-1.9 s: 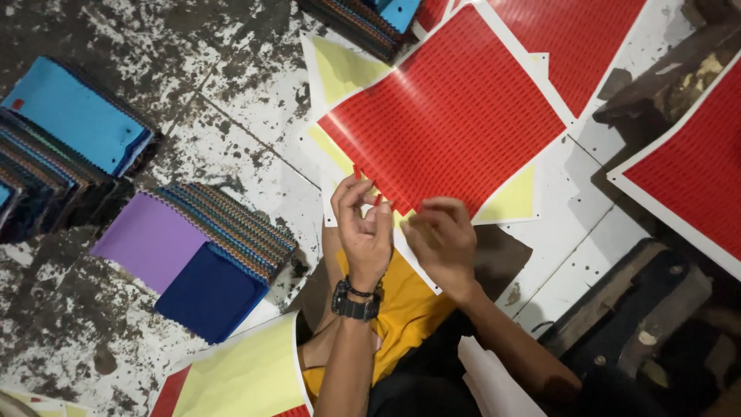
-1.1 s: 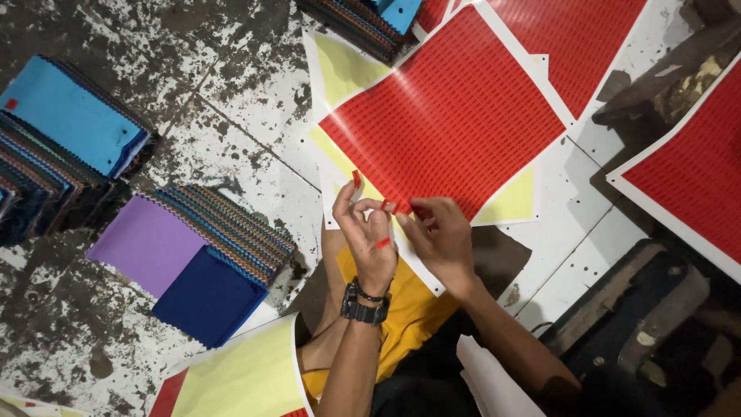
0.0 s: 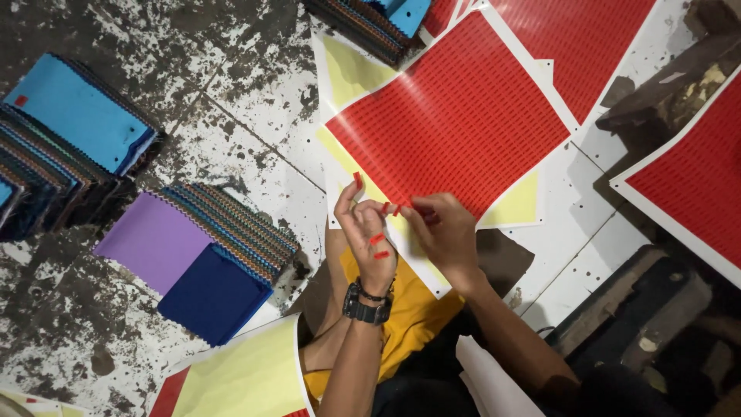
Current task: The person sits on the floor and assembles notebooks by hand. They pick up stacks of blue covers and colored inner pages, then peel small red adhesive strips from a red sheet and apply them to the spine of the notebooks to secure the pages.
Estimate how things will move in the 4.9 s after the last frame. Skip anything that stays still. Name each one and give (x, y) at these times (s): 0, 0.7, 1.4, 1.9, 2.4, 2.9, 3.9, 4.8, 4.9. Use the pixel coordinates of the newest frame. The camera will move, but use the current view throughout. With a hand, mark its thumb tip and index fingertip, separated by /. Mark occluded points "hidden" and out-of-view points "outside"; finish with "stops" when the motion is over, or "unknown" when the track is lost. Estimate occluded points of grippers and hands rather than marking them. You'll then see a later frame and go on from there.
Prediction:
small red sticker: (381, 255) (375, 250) (321, 316) outside (109, 398) (112, 372) (117, 328) hidden hidden
small red sticker: (376, 239) (371, 232) (314, 305) outside (105, 386) (107, 361) (110, 317) hidden hidden
small red sticker: hidden hidden (308, 285) outside (95, 367) (96, 344) (97, 305) hidden hidden
small red sticker: (358, 180) (355, 170) (296, 208) (108, 363) hidden hidden hidden hidden hidden
small red sticker: hidden hidden hidden (179, 382) (74, 286) (83, 257) hidden hidden hidden
left hand: (364, 212)/(353, 184) (363, 205)/(357, 181) (298, 249)/(329, 233) (127, 412)/(182, 380) (52, 360)/(67, 326) (88, 281)/(82, 262) (74, 301)/(46, 279) (79, 279)/(93, 262) (81, 279)/(92, 265)
right hand: (403, 211)/(415, 200) (406, 212)/(409, 211) (371, 248)/(377, 232) (209, 371)/(200, 370) (80, 284)/(84, 280) (91, 262)/(97, 259) (117, 260)/(117, 262) (105, 256)/(111, 251) (107, 254)/(114, 249)

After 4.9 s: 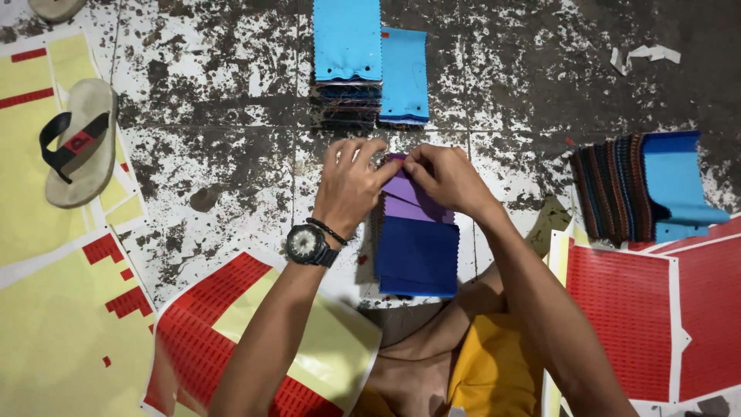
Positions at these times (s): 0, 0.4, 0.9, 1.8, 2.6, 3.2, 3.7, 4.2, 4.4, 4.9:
small red sticker: hidden hidden (356, 195) hidden (364, 197) (369, 206) (361, 199) (352, 192) (370, 197) (366, 200)
small red sticker: hidden hidden (361, 183) hidden (369, 185) (374, 196) (364, 188) (355, 181) (373, 186) (371, 192)
small red sticker: hidden hidden (368, 168) hidden (376, 169) hidden hidden (364, 165) (379, 170) (398, 161)
left hand: (376, 165)/(391, 165) (370, 161)/(389, 155) (367, 157)/(387, 129) (383, 167)/(393, 166) (377, 154)/(394, 134) (362, 159)/(386, 152) (377, 166)/(392, 168) (378, 146)/(384, 135) (388, 147)/(390, 139) (366, 152)/(379, 148)
right hand: (408, 170)/(408, 170) (414, 164)/(415, 159) (404, 173)/(399, 168) (415, 165)/(412, 153) (407, 178)/(403, 179) (409, 175)/(409, 175) (408, 170)/(409, 147) (404, 192)/(408, 183) (394, 182)/(389, 176) (409, 170)/(406, 170)

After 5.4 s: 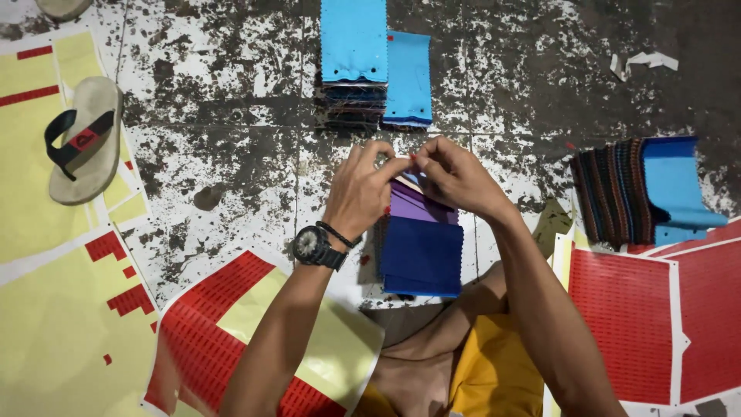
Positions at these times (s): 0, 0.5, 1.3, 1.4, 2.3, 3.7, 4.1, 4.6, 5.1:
small red sticker: hidden hidden hidden (369, 217) hidden (384, 191) (401, 179) (399, 161) (399, 161)
small red sticker: hidden hidden hidden (375, 209) (400, 176) hidden hidden hidden hidden
left hand: (378, 176)/(403, 169) (374, 165)/(392, 170) (378, 177)/(391, 185) (370, 173)/(388, 175) (368, 142)/(379, 132) (393, 140)/(399, 135) (371, 139)/(379, 130) (381, 166)/(395, 167) (375, 166)/(389, 163)
right hand: (422, 165)/(418, 165) (412, 175)/(411, 175) (421, 162)/(423, 164) (424, 174)/(429, 173) (413, 183)/(409, 182) (406, 195)/(402, 187) (416, 189)/(409, 186) (412, 172)/(407, 175) (419, 163)/(418, 158)

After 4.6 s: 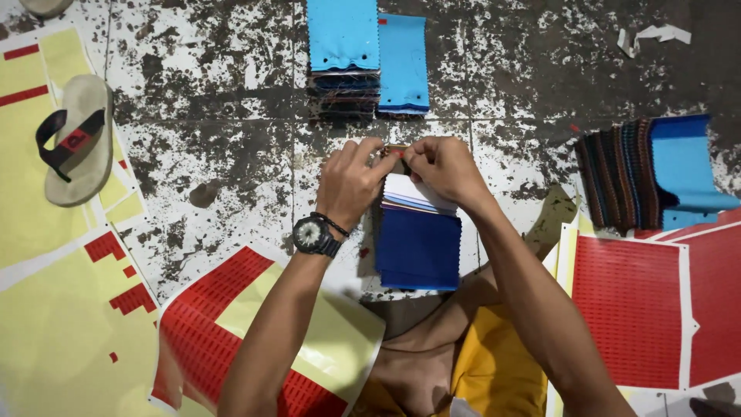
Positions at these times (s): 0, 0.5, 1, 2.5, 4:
red sticker sheet: (625, 312) (625, 312) (625, 312) (625, 312) (653, 313)
left hand: (378, 156)/(392, 157) (372, 157)/(385, 153) (382, 150)/(407, 146) (393, 173)/(404, 143) (595, 335)/(616, 326)
right hand: (410, 161)/(405, 165) (417, 152)/(416, 147) (418, 203)/(412, 174) (419, 278)/(412, 265) (578, 336)/(593, 329)

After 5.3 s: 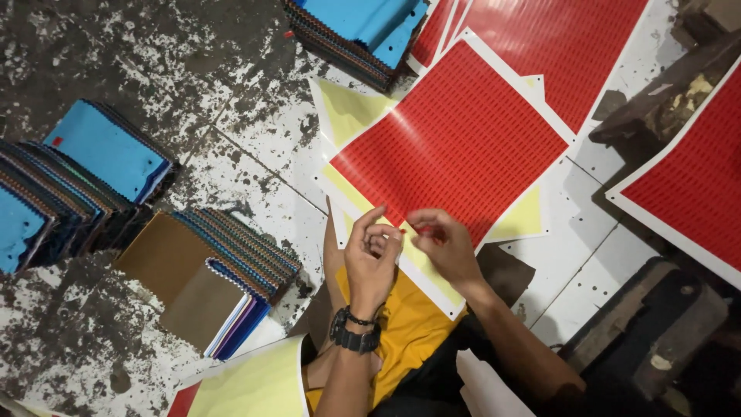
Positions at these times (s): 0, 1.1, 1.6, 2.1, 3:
red sticker sheet: (446, 164) (438, 162) (442, 161) (438, 160) (432, 157)
small red sticker: (402, 232) (388, 225) (368, 214) (365, 216) hidden
left hand: (399, 238)/(384, 209) (390, 232)/(363, 197) (376, 222)/(356, 191) (373, 235)/(355, 197) (370, 206)/(351, 185)
right hand: (409, 237)/(409, 217) (396, 224)/(404, 205) (389, 229)/(397, 214) (388, 226)/(396, 211) (381, 223)/(390, 210)

